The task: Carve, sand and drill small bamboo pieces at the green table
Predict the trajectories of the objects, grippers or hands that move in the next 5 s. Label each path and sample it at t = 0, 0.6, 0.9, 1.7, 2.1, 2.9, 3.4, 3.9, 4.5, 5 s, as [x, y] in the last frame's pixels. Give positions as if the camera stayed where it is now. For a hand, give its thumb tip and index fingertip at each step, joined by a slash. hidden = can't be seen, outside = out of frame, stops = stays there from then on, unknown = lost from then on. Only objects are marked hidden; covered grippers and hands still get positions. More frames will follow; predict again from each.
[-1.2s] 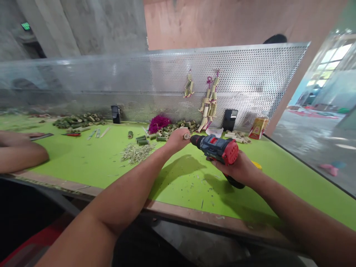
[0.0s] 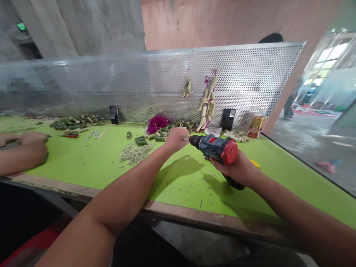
left hand: [186, 138]/[184, 140] [190, 140]/[187, 143] [187, 137]/[184, 140] [187, 139]/[186, 142] [188, 139]/[186, 142] [187, 138]/[187, 140] [192, 131]/[186, 137] [190, 133]/[187, 136] [191, 138]/[188, 140] [189, 136]/[187, 138]

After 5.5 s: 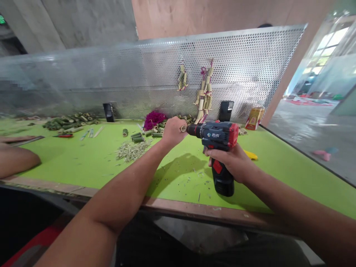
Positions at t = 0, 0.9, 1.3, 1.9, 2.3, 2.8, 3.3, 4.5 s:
blue and red cordless drill: [219, 142] [218, 143] [220, 141] [217, 142] [218, 142] [229, 135] [231, 133] hidden
short pale bamboo piece: [182, 128] [183, 129] [184, 131] [183, 130] [182, 129] [182, 129] [186, 144] [179, 128]
left hand: [184, 129]/[183, 131] [187, 123]/[182, 129] [187, 132]/[184, 134] [184, 130]/[182, 134] [185, 126]/[180, 131] [187, 132]/[186, 131] [191, 148]/[188, 145] [186, 132]/[184, 131]
right hand: [208, 153]/[208, 149] [207, 153]/[208, 150] [210, 152]/[209, 146] [208, 152]/[208, 151] [208, 151]/[209, 150] [216, 142]/[217, 142] [217, 141]/[220, 140] unknown

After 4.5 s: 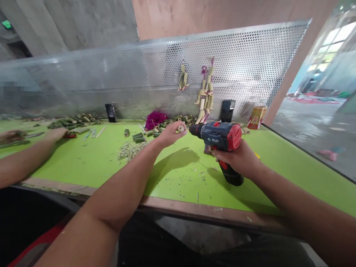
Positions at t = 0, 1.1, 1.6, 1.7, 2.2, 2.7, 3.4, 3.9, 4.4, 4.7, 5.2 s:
short pale bamboo piece: [180, 128] [184, 130] [184, 128] [185, 128] [184, 128] [185, 126] [185, 127] [187, 129] [186, 126] [187, 129] [186, 130]

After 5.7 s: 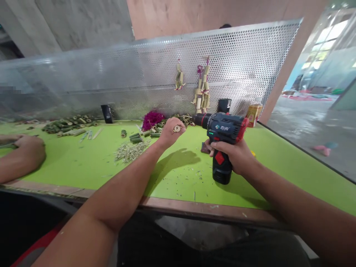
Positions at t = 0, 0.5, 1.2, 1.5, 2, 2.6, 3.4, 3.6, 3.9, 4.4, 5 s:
blue and red cordless drill: [224, 135] [222, 135] [225, 133] [252, 116] [262, 112] [230, 124] [138, 102] [129, 113] [117, 128] [103, 145] [103, 145]
short pale bamboo piece: [177, 129] [180, 138] [178, 149] [188, 134] [218, 120] hidden hidden hidden hidden hidden hidden
short green bamboo tube: [156, 135] [156, 135] [156, 135] [156, 135] [156, 135] [156, 135] [156, 135] [156, 135] [156, 135] [156, 135] [163, 133]
left hand: [186, 128]/[182, 129] [182, 143]/[180, 145] [182, 149]/[177, 150] [193, 131]/[190, 134] [223, 117]/[221, 120] [227, 139]/[229, 130] [150, 116]/[142, 106] unknown
right hand: [212, 144]/[211, 142] [212, 143]/[212, 142] [214, 143]/[215, 142] [236, 123]/[237, 120] [245, 119]/[246, 117] [218, 133]/[219, 130] [227, 129]/[227, 112] [221, 134]/[216, 124] [218, 138]/[213, 133] [220, 137]/[215, 134] [222, 136]/[218, 138]

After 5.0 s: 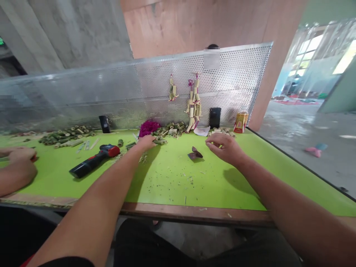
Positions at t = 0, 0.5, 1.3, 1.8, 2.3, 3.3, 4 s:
short green bamboo tube: [157, 142] [201, 139] [190, 141] [196, 141] [184, 138] [182, 138] [192, 144]
left hand: [155, 145]/[156, 140] [203, 144]/[202, 139] [196, 144]/[195, 143] [198, 145]/[199, 144] [190, 141]/[189, 138] [191, 138]/[192, 135] [196, 149]/[199, 140]
right hand: [208, 143]/[205, 145] [206, 144]/[208, 133] [207, 142]/[209, 138] [198, 145]/[208, 154] [256, 124]/[259, 127] [197, 153]/[199, 150] [199, 146]/[203, 146]

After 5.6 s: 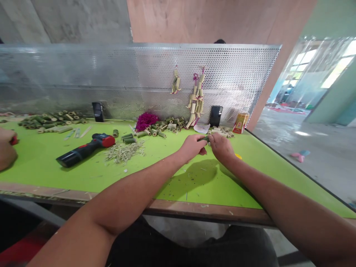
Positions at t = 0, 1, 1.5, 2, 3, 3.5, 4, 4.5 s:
short green bamboo tube: [204, 139] [193, 131] [194, 140] [197, 143] [203, 145] [202, 143] [202, 141] [202, 147]
yellow utility knife: [238, 156] [226, 154] [228, 143] [214, 146] [223, 141] [228, 138] [228, 140] [227, 141]
left hand: [208, 143]/[210, 139] [196, 134]/[194, 124] [194, 134]/[194, 135] [197, 137]/[199, 140] [204, 139]/[205, 140] [206, 137]/[208, 136] [205, 138]/[208, 132] [205, 140]/[208, 142]

